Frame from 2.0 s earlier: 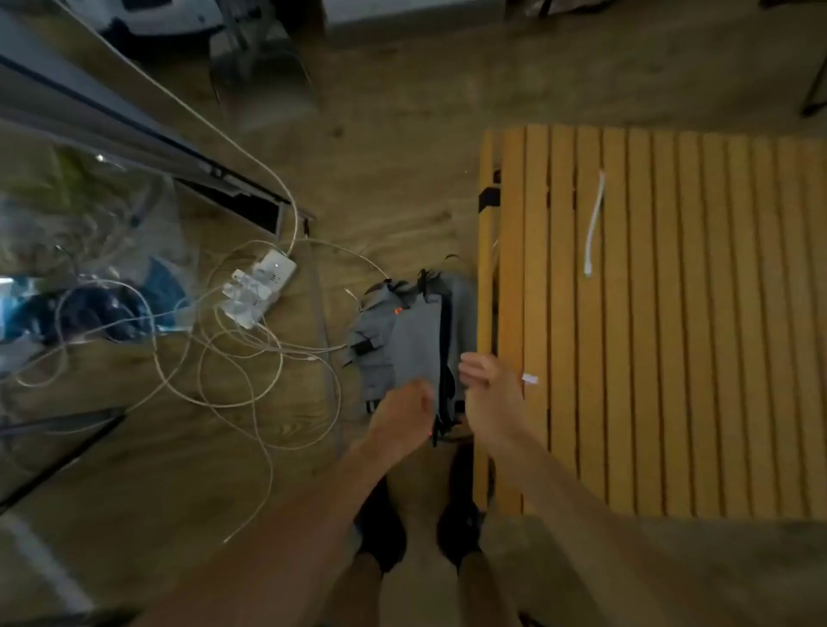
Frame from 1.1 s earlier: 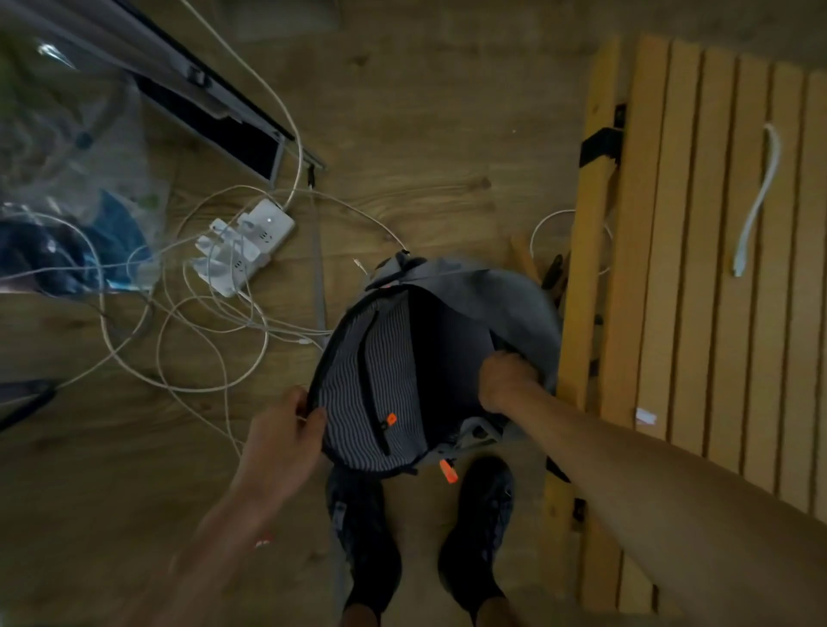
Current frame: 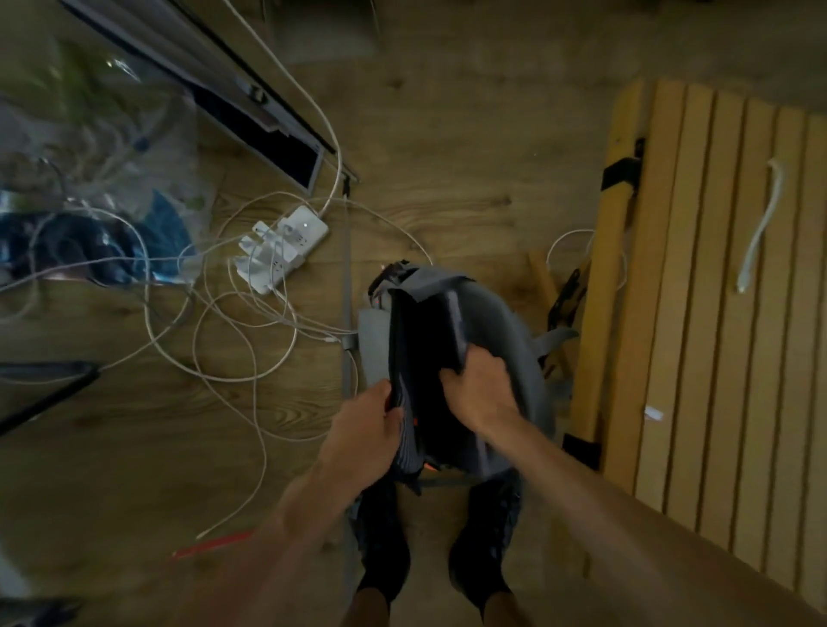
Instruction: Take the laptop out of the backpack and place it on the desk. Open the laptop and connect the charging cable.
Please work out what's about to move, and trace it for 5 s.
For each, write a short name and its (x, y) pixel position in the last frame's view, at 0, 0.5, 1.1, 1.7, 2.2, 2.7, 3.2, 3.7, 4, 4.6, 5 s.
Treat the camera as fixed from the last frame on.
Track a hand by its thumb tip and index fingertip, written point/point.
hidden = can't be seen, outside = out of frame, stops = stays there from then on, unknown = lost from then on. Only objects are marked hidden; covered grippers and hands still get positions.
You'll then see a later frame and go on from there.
gray backpack: (452, 368) (474, 348) (540, 343) stops
gray laptop: (461, 368) (688, 335) outside (810, 373) (794, 369) outside outside outside outside outside outside
white charging cable: (764, 226) (764, 226) (764, 226) (764, 226) (764, 226) (764, 226) (764, 226) (764, 226) (764, 226) (776, 211) (784, 222)
left hand: (398, 401)/(395, 406) (510, 437)/(528, 424) outside/(826, 377) outside/(786, 338) outside outside outside outside outside (768, 262)/(746, 261) (772, 297)/(763, 296)
right hand: (447, 368)/(450, 373) outside outside outside outside outside outside outside outside outside outside

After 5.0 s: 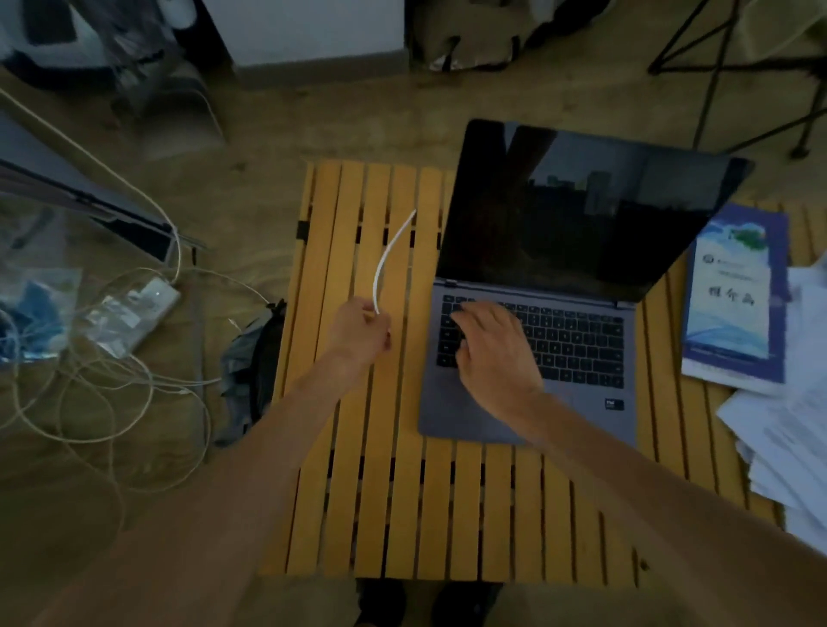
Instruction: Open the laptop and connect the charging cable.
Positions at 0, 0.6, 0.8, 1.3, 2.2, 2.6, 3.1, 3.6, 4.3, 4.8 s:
gray laptop: (536, 295) (530, 308) (537, 307) (542, 301) (535, 304) (529, 304) (523, 303) (520, 303) (533, 300) (544, 313)
white charging cable: (384, 259) (349, 280) (352, 271) (370, 266) (375, 260) (383, 258) (383, 261) (381, 265) (373, 265) (373, 265)
left hand: (383, 316)/(385, 316) (362, 343)/(369, 339) (379, 332)/(384, 330) (414, 308)/(415, 307) (421, 292)/(419, 294) (425, 295)/(425, 296) (426, 297)/(425, 300) (422, 302)/(424, 303) (459, 396)/(427, 359) (480, 456)/(426, 384)
right hand: (462, 345)/(456, 314) (424, 269)/(422, 273) (446, 278)/(444, 281) (454, 280)/(447, 280) (459, 283)/(451, 283) (456, 284)/(447, 283) (452, 285)/(446, 284) (450, 285)/(443, 285) (562, 331)/(537, 320) (593, 463)/(644, 394)

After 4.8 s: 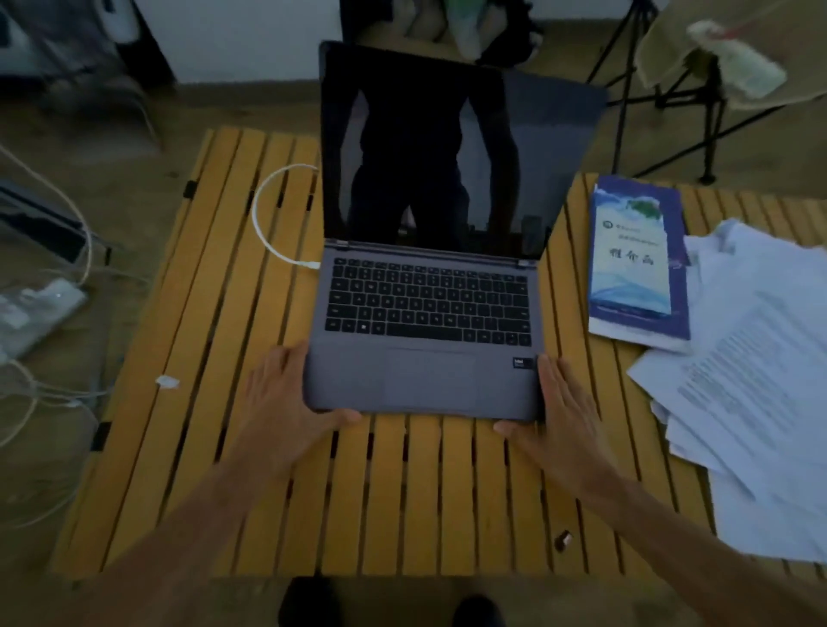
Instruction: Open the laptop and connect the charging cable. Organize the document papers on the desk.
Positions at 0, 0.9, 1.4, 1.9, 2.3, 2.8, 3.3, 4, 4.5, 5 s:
gray laptop: (433, 259) (439, 295) stops
printed text sheet: (743, 375) (743, 375) (743, 375) (743, 375) (746, 372) (735, 381) (714, 435) (648, 490) (719, 451) (578, 473)
blank white sheet: hidden hidden hidden hidden hidden hidden hidden hidden (611, 473) (684, 485)
resume sheet with photo: hidden hidden hidden hidden hidden hidden hidden (771, 487) (767, 527) outside
left hand: (363, 418)/(307, 340) (361, 422)/(314, 370) (357, 418)/(311, 382) (346, 424)/(303, 397) (606, 443)/(605, 422) (710, 497)/(688, 434) (629, 496)/(657, 521) (608, 560)/(582, 542) (614, 589)/(604, 519) (547, 561)/(588, 537)
right hand: (494, 424)/(547, 349) (502, 430)/(548, 369) (505, 430)/(547, 369) (530, 477)/(557, 388) (749, 489)/(750, 471) (791, 498)/(776, 494) (783, 553)/(761, 549) (727, 523)/(720, 520) (702, 553)/(712, 550) (813, 575)/(822, 577)

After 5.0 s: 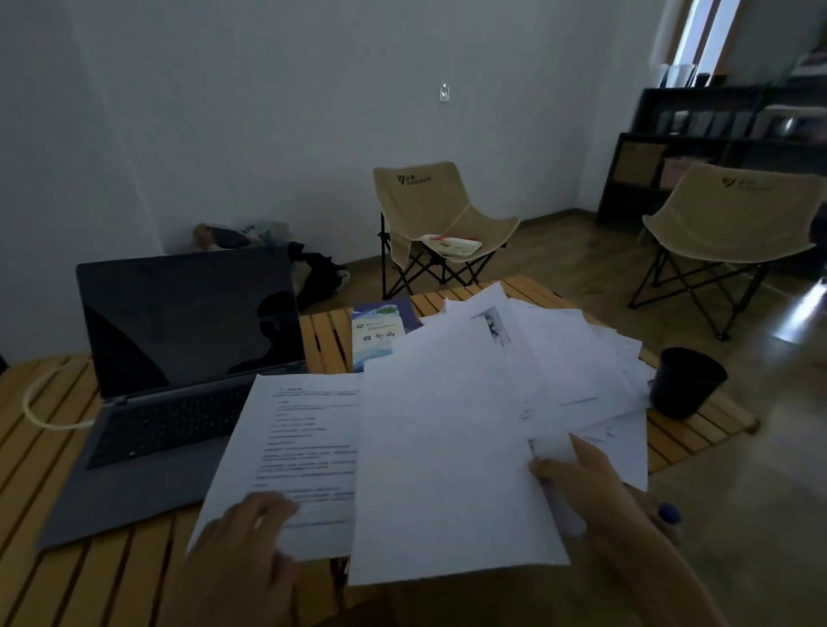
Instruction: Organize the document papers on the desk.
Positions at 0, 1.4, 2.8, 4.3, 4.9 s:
printed text sheet: (295, 452) (252, 452) (252, 452) hidden hidden
blank white sheet: (446, 459) (374, 411) (322, 459) hidden hidden
sheet with handwritten notes: hidden (410, 482) (433, 419) (282, 374) hidden
resume sheet with photo: (523, 381) (480, 439) (531, 411) (316, 477) (319, 477)
left hand: (295, 561)/(325, 512) (318, 446)/(316, 472) (479, 496)/(438, 427) (248, 479)/(241, 470) (257, 448)/(265, 427)
right hand: (536, 464)/(533, 458) (459, 466)/(461, 459) (562, 460)/(561, 445) (367, 439)/(385, 421) (379, 447)/(389, 417)

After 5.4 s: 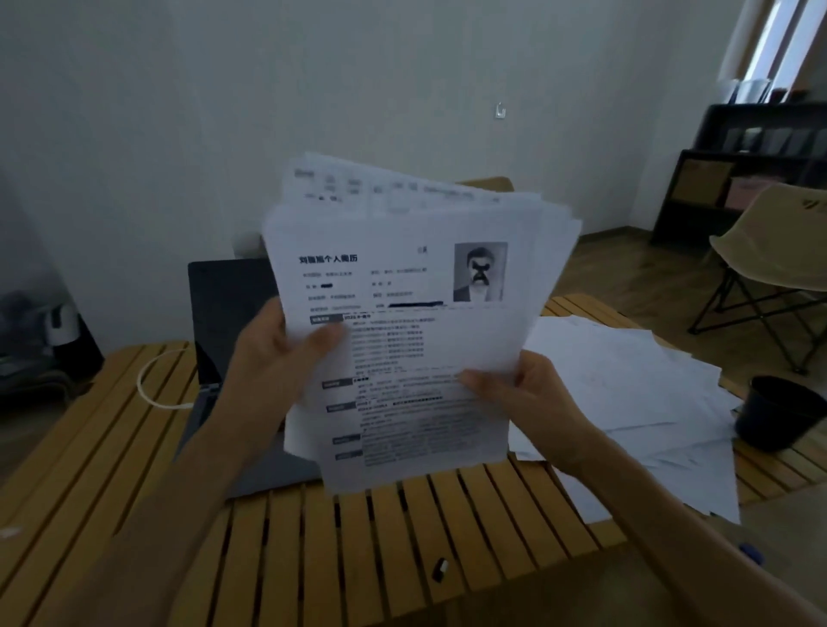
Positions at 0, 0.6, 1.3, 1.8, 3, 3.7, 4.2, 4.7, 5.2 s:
resume sheet with photo: (403, 343) (395, 407) (378, 471) (389, 479) (374, 474) stops
clipped papers with table form: (607, 381) (607, 381) (583, 377) (550, 420) (540, 347) (452, 411) (435, 398) (490, 360) (458, 453)
printed agreement sheet: hidden hidden hidden hidden hidden hidden hidden (381, 330) (322, 467)
left hand: (336, 327)/(334, 297) (349, 414)/(358, 396) (337, 447)/(319, 442) (377, 458)/(355, 422) (430, 403)/(423, 383) (386, 365)/(394, 362) (379, 356)/(385, 396) (424, 428)/(424, 389) (285, 412)/(300, 412)
right hand: (469, 378)/(459, 365) (469, 469)/(450, 449) (561, 419)/(565, 413) (478, 496)/(507, 509) (622, 327)/(617, 299) (521, 398)/(516, 369) (500, 373)/(519, 344) (532, 313)/(523, 304) (461, 389)/(449, 379)

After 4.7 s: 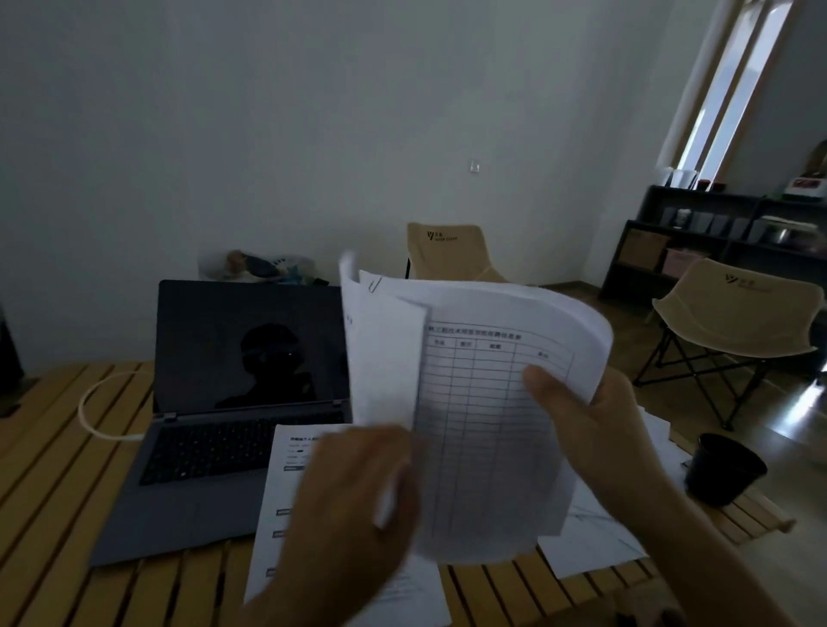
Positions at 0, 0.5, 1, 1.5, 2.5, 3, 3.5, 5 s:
clipped papers with table form: (498, 414) (444, 505) (403, 536) (450, 554) (496, 474) (497, 414) (385, 539) (336, 530)
printed agreement sheet: (385, 375) (296, 514) (241, 527) (343, 500) (386, 461) (338, 448) hidden hidden
left hand: (423, 479)/(425, 438) (261, 452)/(276, 452) (201, 468)/(211, 449) (293, 441)/(304, 427) (312, 421)/(324, 404) (270, 438)/(270, 433) (307, 446)/(329, 464) (288, 483)/(286, 463)
right hand: (531, 368)/(524, 359) (441, 434)/(429, 423) (411, 469)/(410, 453) (420, 448)/(413, 439) (482, 383)/(465, 386) (560, 313)/(555, 349) (447, 421)/(441, 433) (481, 471)/(496, 453)

